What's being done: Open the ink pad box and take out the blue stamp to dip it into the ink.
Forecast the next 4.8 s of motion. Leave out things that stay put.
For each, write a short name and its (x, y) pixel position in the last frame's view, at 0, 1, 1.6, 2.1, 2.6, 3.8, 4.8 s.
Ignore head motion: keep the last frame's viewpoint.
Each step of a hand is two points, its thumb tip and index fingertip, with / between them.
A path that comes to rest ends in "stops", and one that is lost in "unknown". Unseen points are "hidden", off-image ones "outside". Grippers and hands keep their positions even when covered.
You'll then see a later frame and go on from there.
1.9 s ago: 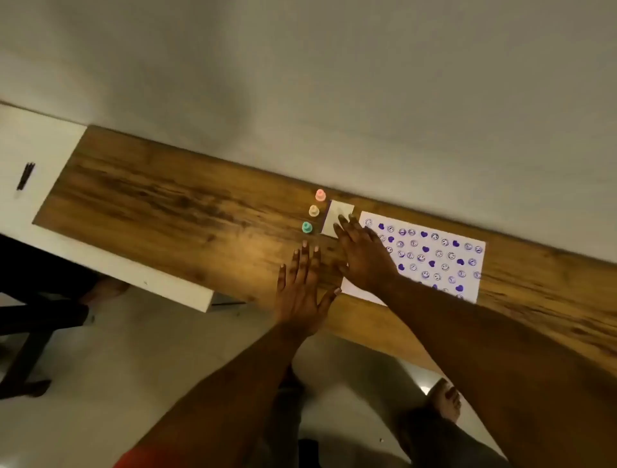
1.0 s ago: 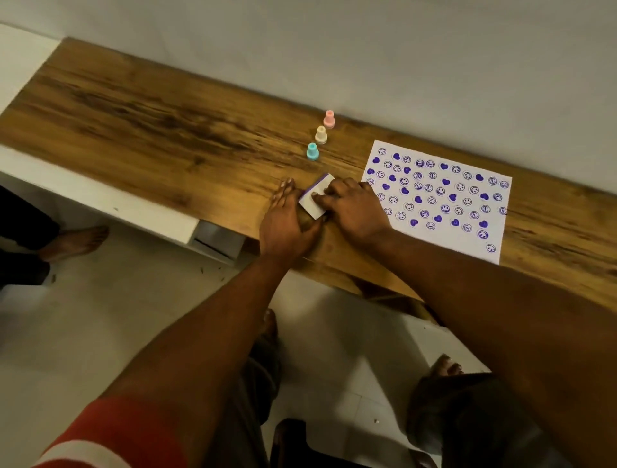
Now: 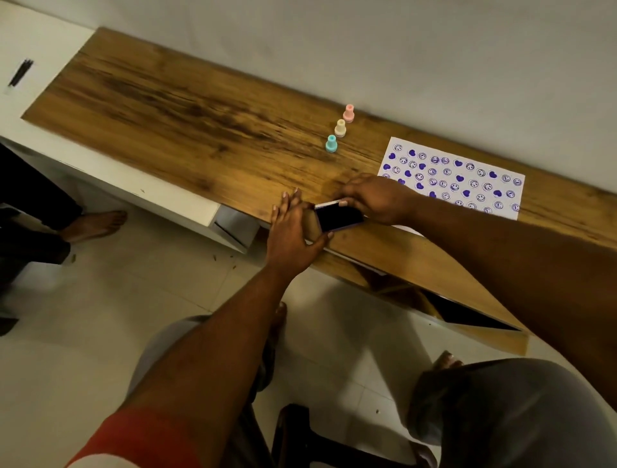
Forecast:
ink pad box with white lid: (338, 215) (336, 204) (334, 206) (334, 206) (334, 206) (334, 206) (333, 200)
blue stamp: (332, 143) (332, 143) (329, 142) (321, 151) (300, 173) (339, 186) hidden
blue stamp cap: hidden hidden hidden hidden (294, 179) (300, 200) (300, 202)
left hand: (332, 229)/(308, 202) (332, 229)/(310, 205) (309, 183)/(292, 164) (307, 181)/(292, 162) (300, 182)/(295, 169) (309, 205)/(303, 192) (338, 228)/(326, 201)
right hand: (343, 201)/(335, 200) (331, 185)/(326, 176) (326, 143)/(331, 135) (313, 151)/(319, 144) (290, 174)/(302, 169) (330, 188)/(345, 184) (338, 213)/(348, 208)

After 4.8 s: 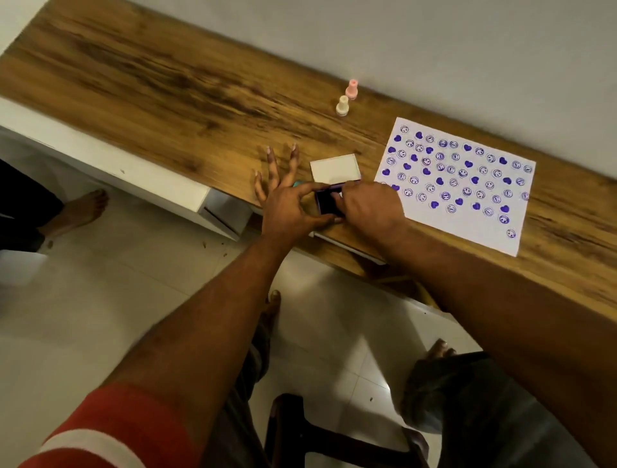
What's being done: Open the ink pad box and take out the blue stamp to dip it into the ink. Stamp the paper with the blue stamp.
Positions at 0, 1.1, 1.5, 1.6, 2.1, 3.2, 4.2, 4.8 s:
blue stamp: hidden hidden hidden hidden hidden (525, 190) (303, 182) (298, 180)
left hand: (339, 215)/(326, 185) (463, 267)/(456, 215) (467, 259)/(451, 217) (467, 259)/(451, 216) (457, 254)/(454, 217) (459, 245)/(461, 203) (306, 193)/(293, 179) (294, 192)/(292, 179)
right hand: (339, 199)/(349, 194) (469, 198)/(482, 220) (470, 200)/(483, 219) (470, 199)/(484, 215) (474, 206)/(487, 214) (540, 185)/(509, 201) (303, 187)/(304, 173) (296, 178)/(299, 169)

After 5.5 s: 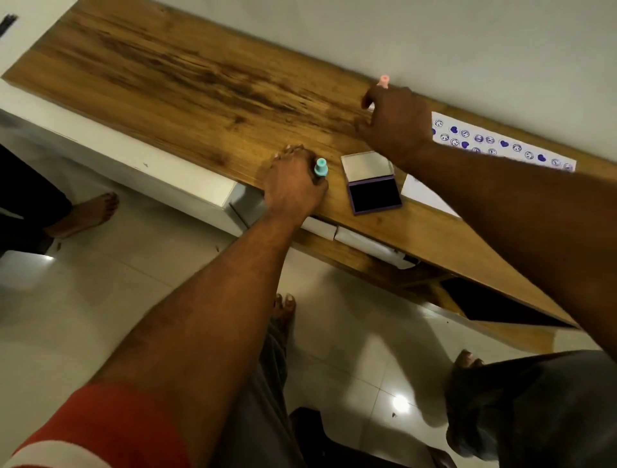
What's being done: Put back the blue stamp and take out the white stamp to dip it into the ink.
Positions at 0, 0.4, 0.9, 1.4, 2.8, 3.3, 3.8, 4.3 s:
white stamp: (373, 99) (372, 98) (326, 131) (311, 132) (374, 152) (388, 166) (400, 100) hidden
white stamp cap: hidden hidden (323, 137) (307, 140) (297, 171) stops
left hand: (325, 174)/(313, 154) (331, 175)/(306, 139) (318, 147)/(302, 129) (314, 143)/(301, 127) (305, 176)/(292, 154) (380, 211)/(362, 172) (376, 209)/(360, 176) (377, 209)/(359, 175)
right hand: (355, 117)/(368, 105) (371, 103)/(386, 87) (323, 136)/(328, 124) (309, 137)/(312, 125) (371, 149)/(389, 165) (390, 162)/(404, 168) (391, 104)/(409, 121) (379, 190)/(392, 184)

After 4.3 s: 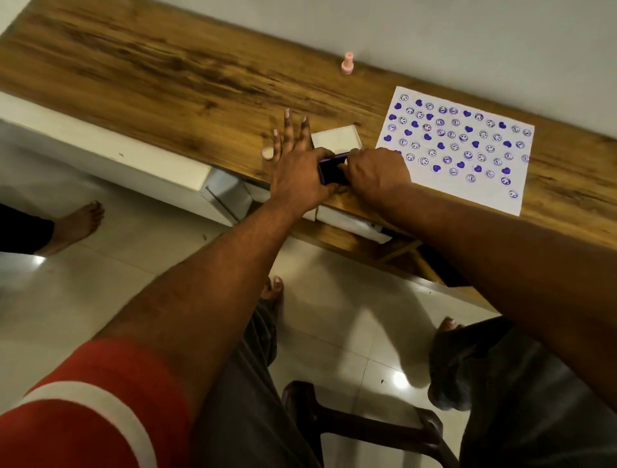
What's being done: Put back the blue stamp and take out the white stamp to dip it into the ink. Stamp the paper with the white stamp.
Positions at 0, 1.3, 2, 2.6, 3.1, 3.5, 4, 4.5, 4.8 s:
white stamp: hidden (498, 174) (564, 102) (566, 133) (567, 155) (519, 150) (328, 114) (267, 144) (270, 148)
left hand: (346, 183)/(329, 153) (490, 195)/(479, 157) (492, 196)/(479, 156) (485, 196)/(478, 157) (500, 184)/(481, 144) (439, 148)/(422, 113) (271, 148)/(244, 128) (275, 159)/(261, 148) (273, 161)/(261, 149)
right hand: (348, 165)/(361, 159) (509, 167)/(494, 185) (568, 99)/(569, 119) (489, 183)/(494, 181) (583, 150)/(553, 173) (518, 148)/(517, 146) (325, 119)/(331, 107) (269, 147)/(266, 132) (271, 148)/(268, 134)

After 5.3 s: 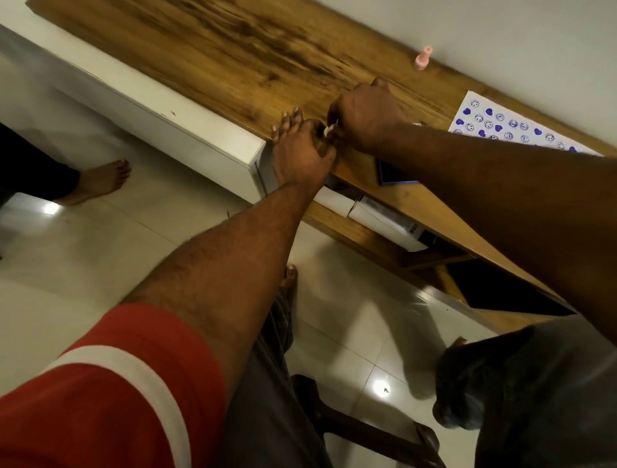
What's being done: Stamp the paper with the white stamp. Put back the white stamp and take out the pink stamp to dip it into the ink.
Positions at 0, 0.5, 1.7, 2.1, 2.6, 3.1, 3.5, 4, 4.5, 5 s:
ink pad box with white lid: (391, 173) (391, 173) (391, 173) (391, 173) (391, 173) (391, 173) (391, 173) (391, 173) (400, 152) (395, 151)
pink stamp: (423, 58) (423, 58) (428, 111) (376, 151) (377, 153) (369, 159) (388, 156) (422, 148) (419, 160) (399, 160)
pink stamp cap: hidden hidden (424, 113) (373, 154) (375, 156) (364, 162) (359, 167) hidden hidden hidden
left hand: (331, 143)/(321, 130) (333, 140)/(319, 124) (347, 141)/(336, 116) (377, 160)/(368, 139) (381, 156)/(372, 140) (369, 166)/(357, 147) (368, 171)/(355, 159) (387, 170)/(371, 141) (411, 172)/(395, 147) (406, 174)/(394, 151)
right hand: (333, 123)/(337, 117) (322, 113)/(336, 100) (427, 114)/(432, 105) (380, 148)/(387, 147) (387, 137)/(394, 167) (373, 154)/(388, 163) (397, 151)/(410, 159) (428, 143)/(438, 152) (424, 151)/(435, 160) (405, 162)/(421, 163)

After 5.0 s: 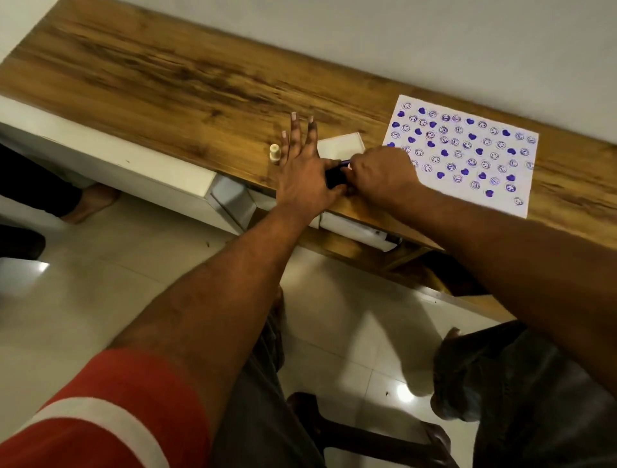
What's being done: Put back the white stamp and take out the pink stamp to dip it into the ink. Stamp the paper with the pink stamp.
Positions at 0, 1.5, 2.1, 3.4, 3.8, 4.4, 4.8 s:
pink stamp: (347, 168) (518, 191) (509, 194) (569, 164) (499, 146) (326, 162) (300, 174)
left hand: (350, 181)/(338, 161) (502, 209)/(496, 169) (506, 208)/(496, 170) (506, 207)/(497, 163) (451, 183)/(442, 146) (309, 182)/(296, 173) (302, 187)/(290, 179)
right hand: (347, 170)/(365, 168) (528, 182)/(513, 202) (518, 184)/(519, 211) (582, 162)/(553, 176) (496, 149)/(502, 144) (325, 165)/(330, 156) (299, 178)/(301, 164)

